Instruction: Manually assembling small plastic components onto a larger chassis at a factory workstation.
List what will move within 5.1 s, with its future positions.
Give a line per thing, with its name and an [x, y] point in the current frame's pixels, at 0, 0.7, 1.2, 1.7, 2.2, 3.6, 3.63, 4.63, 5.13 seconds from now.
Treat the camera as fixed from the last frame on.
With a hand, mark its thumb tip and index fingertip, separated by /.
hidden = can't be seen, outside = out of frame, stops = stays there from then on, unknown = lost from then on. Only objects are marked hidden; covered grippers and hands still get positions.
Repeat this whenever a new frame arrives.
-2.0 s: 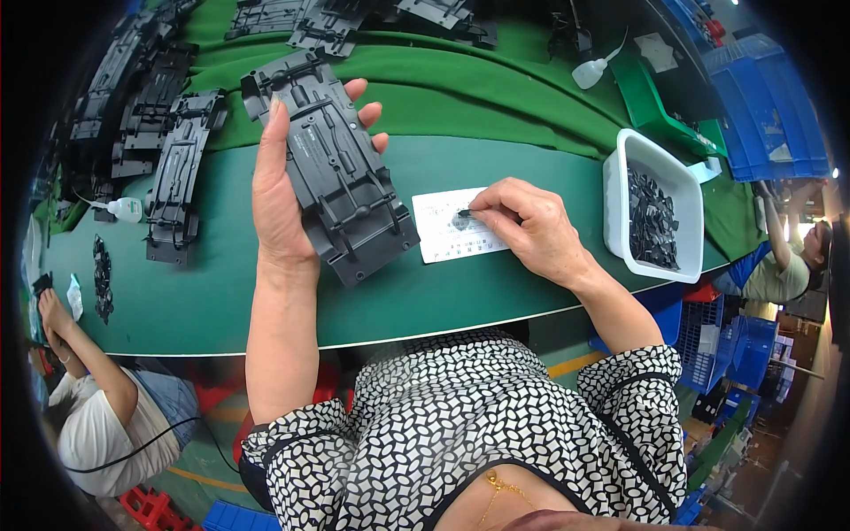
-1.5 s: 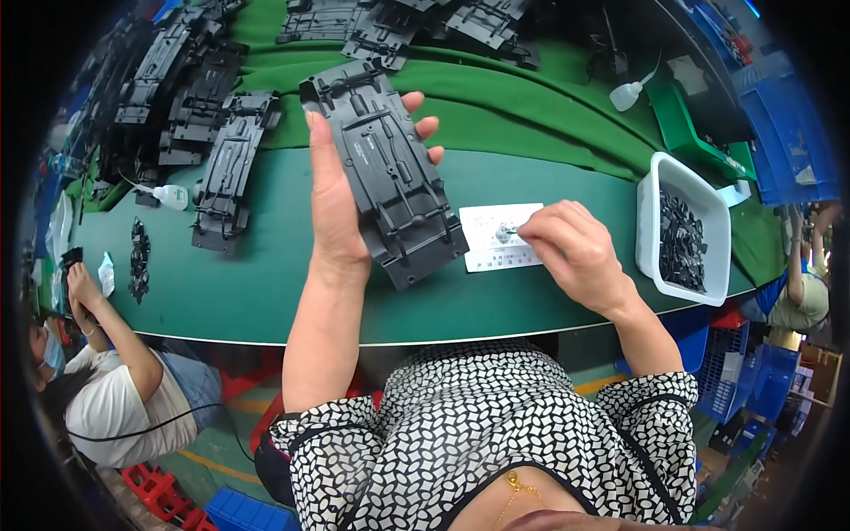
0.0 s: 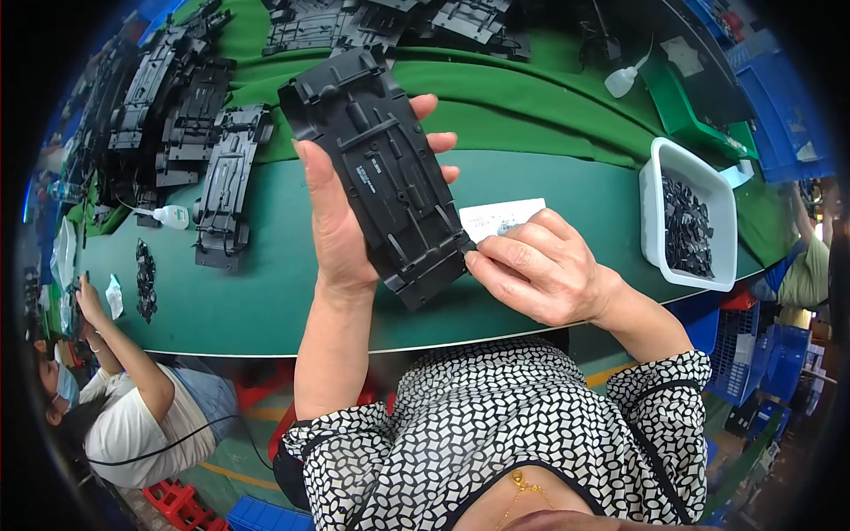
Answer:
black plastic car chassis: [380, 175] [375, 202] [365, 203] [368, 197] [336, 183] [350, 179] [346, 182] [366, 178] [372, 179]
left hand: [278, 151]/[407, 104] [212, 325]/[398, 100] [221, 324]/[399, 122] [217, 288]/[361, 101] [230, 188]/[322, 91] [280, 147]/[339, 89] [278, 151]/[336, 91] [297, 140]/[364, 97] [304, 144]/[366, 95]
right hand: [497, 269]/[486, 259] [482, 258]/[470, 284] [478, 259]/[465, 283] [476, 263]/[468, 287] [756, 444]/[737, 466] [805, 414]/[769, 424] [802, 419]/[765, 429] [691, 217]/[689, 208] [682, 225]/[679, 218]

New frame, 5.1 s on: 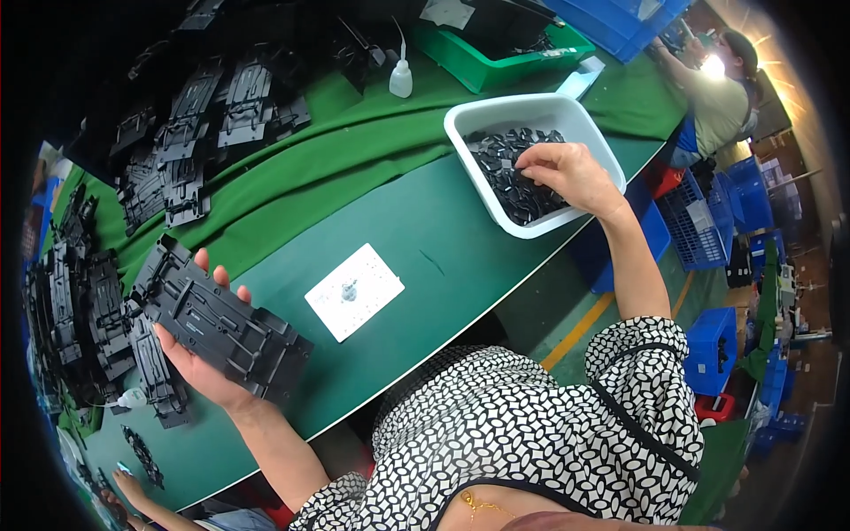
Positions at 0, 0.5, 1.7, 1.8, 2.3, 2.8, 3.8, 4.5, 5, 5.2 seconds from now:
small black plastic tab: [518, 169] [523, 172] [364, 289] [359, 291] [358, 294] [358, 292] [362, 284] [352, 286] [300, 382] [300, 380]
right hand: [532, 172]/[526, 167] [532, 175]/[524, 171] [378, 283]/[372, 279] [373, 284]/[368, 279] [389, 297]/[372, 293] [368, 283]/[371, 276] [379, 279]/[372, 271] [375, 282]/[365, 280] [329, 371]/[297, 378] [332, 369]/[296, 374]

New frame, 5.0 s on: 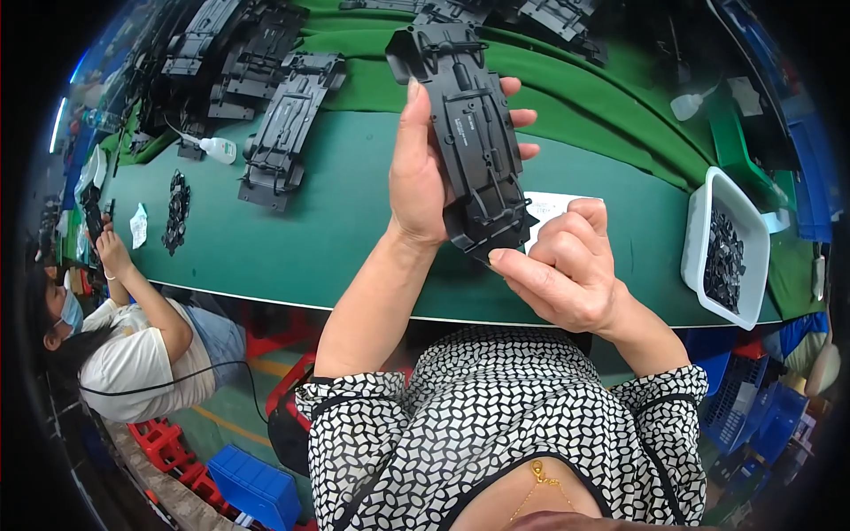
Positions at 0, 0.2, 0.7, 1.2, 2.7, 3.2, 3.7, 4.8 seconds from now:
black plastic car chassis: [465, 139] [468, 138] [469, 139] [470, 138] [441, 122] [433, 121] [432, 132] [281, 71]
small black plastic tab: [489, 260] [487, 258] [483, 258] [477, 255] [479, 244] [479, 243] [470, 263] hidden
left hand: [401, 86]/[494, 71] [405, 85]/[497, 72] [407, 84]/[503, 76] [413, 83]/[500, 74] [392, 130]/[457, 50] [371, 122]/[445, 47] [328, 122]/[431, 42] [357, 58]/[305, 18]
right hand: [517, 271]/[505, 256] [519, 271]/[502, 252] [519, 275]/[498, 255] [514, 277]/[493, 255] [488, 251]/[482, 279] [485, 252]/[482, 280] [542, 233]/[530, 268] [664, 260]/[647, 282]

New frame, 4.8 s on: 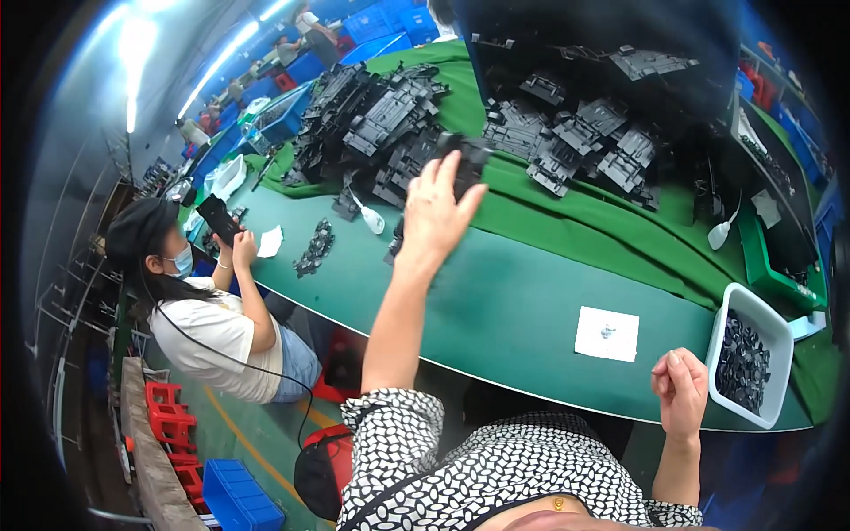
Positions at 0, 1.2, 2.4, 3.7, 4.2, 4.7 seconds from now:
black plastic car chassis: [438, 186] [424, 211] stops
left hand: [485, 193]/[457, 154] [563, 136]/[556, 136] [494, 147]/[495, 154] [533, 174]/[538, 182] [724, 490]/[710, 494] [695, 481]/[685, 475]
right hand: [672, 354]/[658, 374] [670, 376]/[655, 386] [657, 377]/[658, 393] [548, 488]/[528, 489] [557, 489]/[551, 484] [541, 494]/[540, 490]

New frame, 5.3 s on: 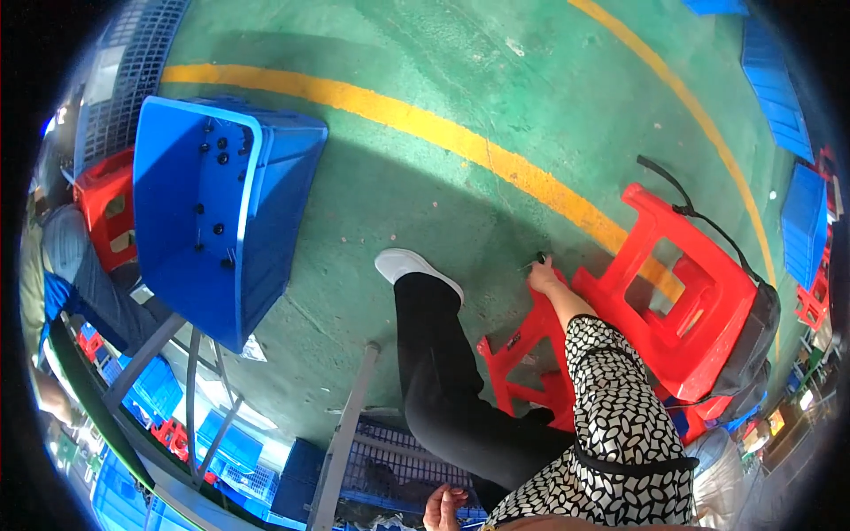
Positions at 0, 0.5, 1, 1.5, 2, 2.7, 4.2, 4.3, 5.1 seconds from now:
small black wheel on axle: [538, 259] [520, 264] [382, 235] hidden hidden hidden hidden hidden hidden
left hand: [442, 496]/[446, 485] [441, 497]/[441, 488] [466, 506]/[460, 491] outside/[483, 523] outside outside outside outside outside
right hand: [532, 272]/[530, 269] [519, 282]/[518, 274] [382, 265]/[377, 238] [343, 405]/[325, 389] [425, 428]/[412, 419] outside outside outside outside

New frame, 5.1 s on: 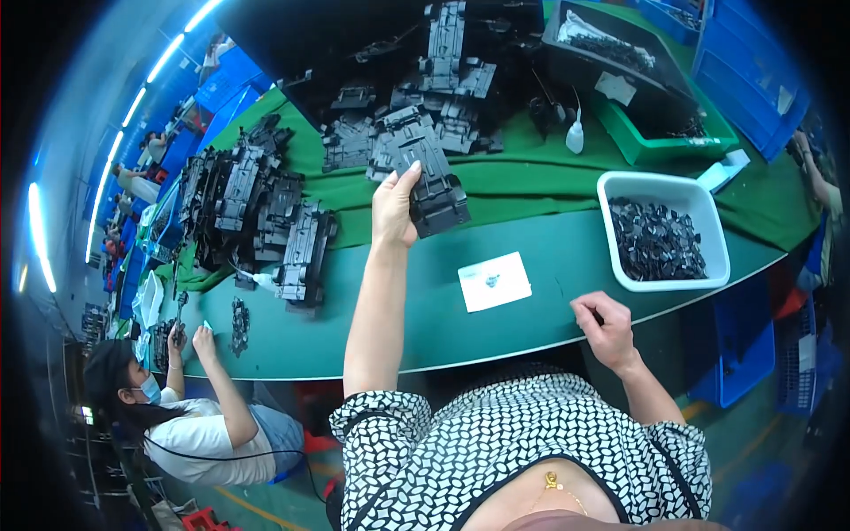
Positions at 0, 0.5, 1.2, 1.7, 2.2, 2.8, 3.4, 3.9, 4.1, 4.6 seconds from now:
black plastic car chassis: [424, 173] [425, 234] [406, 232] [405, 237] [400, 224] [418, 218] [406, 231] stops
small black plastic tab: hidden hidden hidden [659, 240] [611, 254] [539, 274] [519, 264] [503, 282] [501, 284] [508, 291]
left hand: [417, 165]/[424, 162] [405, 239]/[431, 214] [365, 227]/[406, 202] [364, 232]/[403, 206] [361, 221]/[422, 206] [380, 217]/[431, 196] [368, 226]/[411, 202] [368, 223]/[414, 199] stops
right hand: [576, 310]/[577, 308] [477, 286]/[466, 296] [659, 244]/[659, 239] [661, 243]/[663, 241] [582, 267]/[563, 256] [552, 257]/[549, 249] [526, 254]/[526, 262] [521, 285]/[510, 277] [524, 288]/[509, 280] [526, 293]/[509, 289]

